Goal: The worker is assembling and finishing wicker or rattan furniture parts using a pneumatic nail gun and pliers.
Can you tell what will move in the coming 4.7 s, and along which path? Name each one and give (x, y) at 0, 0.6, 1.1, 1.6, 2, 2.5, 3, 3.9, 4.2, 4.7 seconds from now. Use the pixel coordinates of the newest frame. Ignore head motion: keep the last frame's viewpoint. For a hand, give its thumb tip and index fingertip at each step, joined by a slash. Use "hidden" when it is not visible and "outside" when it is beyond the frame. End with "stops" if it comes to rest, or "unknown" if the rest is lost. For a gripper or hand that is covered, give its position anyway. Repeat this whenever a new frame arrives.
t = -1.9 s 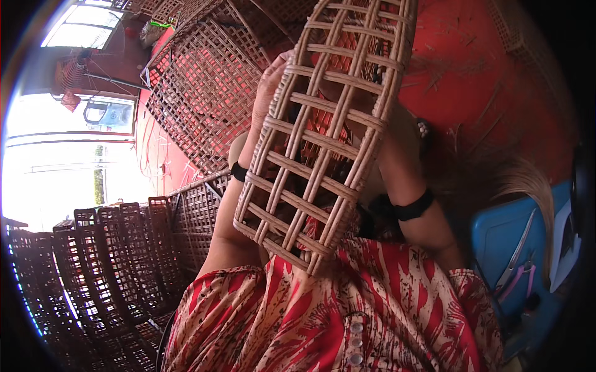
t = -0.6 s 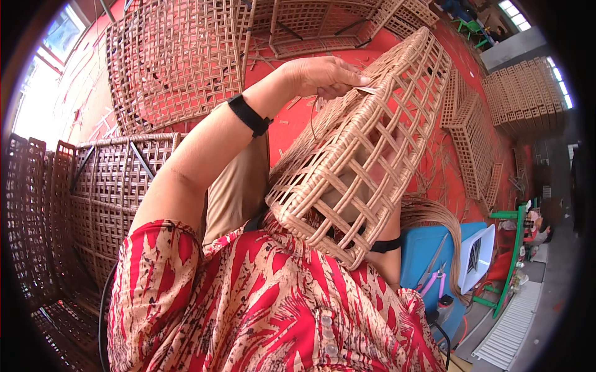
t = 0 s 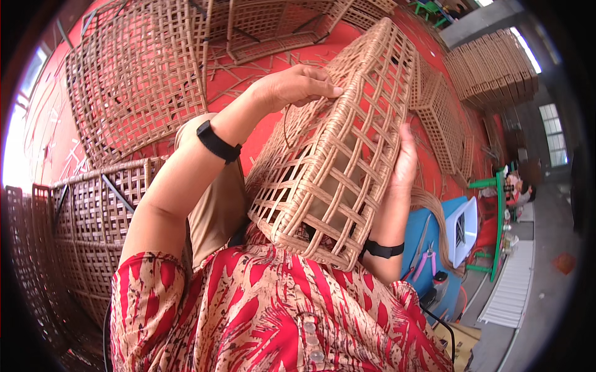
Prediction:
woven wicker furniture panel: (335, 144) (345, 163) (334, 153) (338, 162) (327, 149) (340, 165) (339, 165) (341, 169) stops
gray pneumatic nail gun: (434, 293) (434, 293) (434, 293) (434, 293) (434, 293) (432, 295) (483, 270) (433, 149) (434, 152) (435, 155)
excess rattan strip: (286, 121) (323, 105) (350, 95) hidden hidden hidden hidden hidden hidden hidden
left hand: (341, 95)/(329, 100) (381, 128)/(370, 131) (359, 89)/(356, 82) (342, 101)/(342, 104) (328, 89)/(331, 89) (347, 104)/(345, 108) (360, 113)/(345, 116) (372, 118)/(360, 126) stops
right hand: (409, 124)/(386, 119) (406, 158)/(394, 170) (387, 141)/(377, 154) (389, 155)/(377, 150) (420, 232)/(426, 226) (421, 293)/(435, 288) (473, 277)/(481, 268) (430, 183)/(433, 165) (432, 183)/(434, 166) (434, 181)/(434, 172)

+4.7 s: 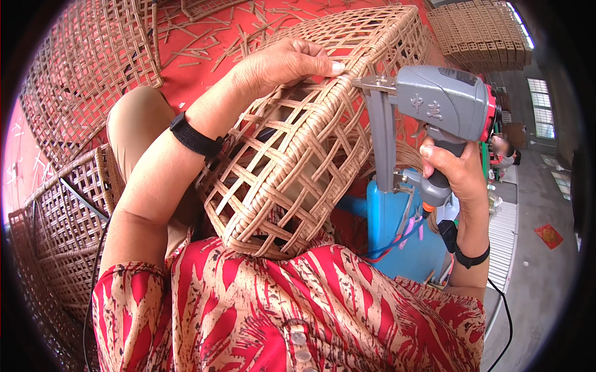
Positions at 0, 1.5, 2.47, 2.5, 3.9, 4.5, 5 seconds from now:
gray pneumatic nail gun: (433, 121) (429, 124) (422, 120) (424, 121) (423, 209) (419, 225) (412, 251)
left hand: (340, 68)/(326, 78) (335, 68)/(322, 75) (339, 64)/(320, 73) (338, 63)/(319, 72) (381, 77)/(353, 87) (370, 72)/(344, 72) (334, 58)/(315, 60)
right hand: (426, 148)/(425, 136) (419, 156)/(424, 158) (421, 154)/(426, 123) (421, 158)/(427, 129) (419, 221)/(423, 213) (422, 235)/(423, 222) (400, 256)/(421, 254)

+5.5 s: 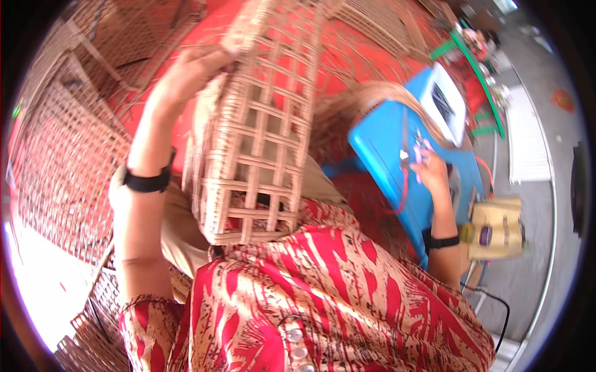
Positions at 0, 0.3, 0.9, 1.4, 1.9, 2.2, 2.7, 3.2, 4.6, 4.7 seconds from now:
woven wicker furniture panel: (259, 121) (250, 110) (254, 118) (244, 110) (240, 127) (240, 119) (236, 119) (232, 130) (130, 102) (125, 104)
pink-handled cutting pliers: (421, 151) (435, 142) outside outside (263, 34) (258, 34) (251, 35) (269, 22) (437, 146) (433, 153)
excess rattan strip: hidden (233, 53) (176, 62) (179, 60) (212, 4) outside (209, 4) (191, 26) hidden hidden
left hand: (235, 51)/(234, 65) (224, 47)/(224, 57) outside (214, 43)/(226, 60) (240, 29)/(239, 37) (242, 31)/(242, 34) (233, 32)/(231, 39) (187, 6)/(187, 15) (42, 142)/(45, 128) (43, 139)/(46, 127)
right hand: (419, 165)/(425, 152) (440, 154)/(443, 144) (348, 35)/(323, 0) (319, 31)/outside (289, 38)/(260, 9) (274, 36)/(246, 15) (266, 29)/(248, 16) (296, 33)/(284, 11) (425, 141)/(433, 140) (427, 144)/(437, 140)

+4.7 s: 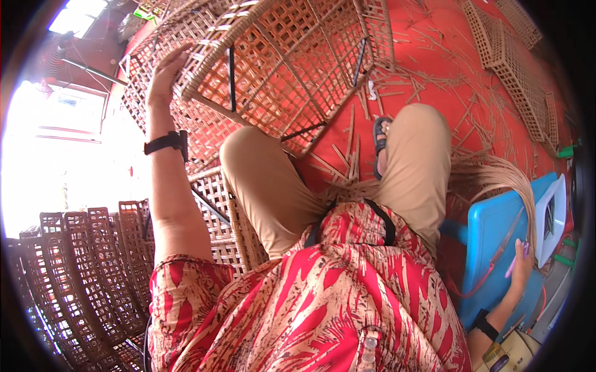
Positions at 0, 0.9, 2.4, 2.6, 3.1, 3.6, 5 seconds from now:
woven wicker furniture panel: (284, 65) (289, 40) (181, 172) (187, 159) (239, 139) (278, 130) (258, 106)
pink-handled cutting pliers: (520, 256) (530, 267) hidden hidden hidden hidden hidden
left hand: (185, 56)/(191, 47) (194, 58)/(201, 48) (211, 260)/(216, 249) (216, 256)/(228, 244) (222, 189)/(240, 181) (200, 201)/(213, 188) (174, 151)/(156, 133)
right hand: (520, 243)/(529, 245) (399, 36)/(405, 27) (166, 165)/(163, 161) (175, 172)/(170, 161) outside outside (241, 71)/(227, 65)

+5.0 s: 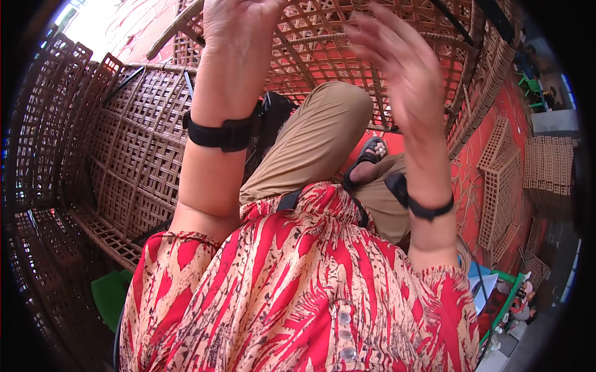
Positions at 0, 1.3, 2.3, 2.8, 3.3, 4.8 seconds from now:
woven wicker furniture panel: (363, 51) (347, 29) (407, 77) (395, 7) (154, 34) (163, 144)
left hand: (251, 23)/outside outside (301, 63)/(317, 68) (284, 33)/(293, 32) (97, 138)/(107, 130) (126, 232)/(131, 238)
right hand: (398, 25)/(380, 11) (485, 10)/(460, 3) (510, 108)/(505, 105) unknown

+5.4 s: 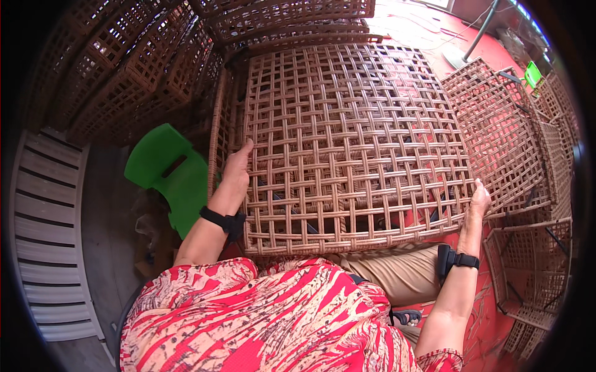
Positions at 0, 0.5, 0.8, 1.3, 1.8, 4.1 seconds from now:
woven wicker furniture panel: (354, 149) (335, 133) (333, 137) (334, 138) (352, 150) (352, 150)
left hand: (250, 141)/(256, 143) (248, 129)/(235, 124) (233, 155)/(218, 147) (234, 172)/(230, 160) (256, 153)/(247, 141) unknown
right hand: (477, 180)/(473, 180) (436, 152)/(446, 151) (440, 153)/(449, 152) (452, 167)/(444, 171) (471, 185)/(470, 180) unknown

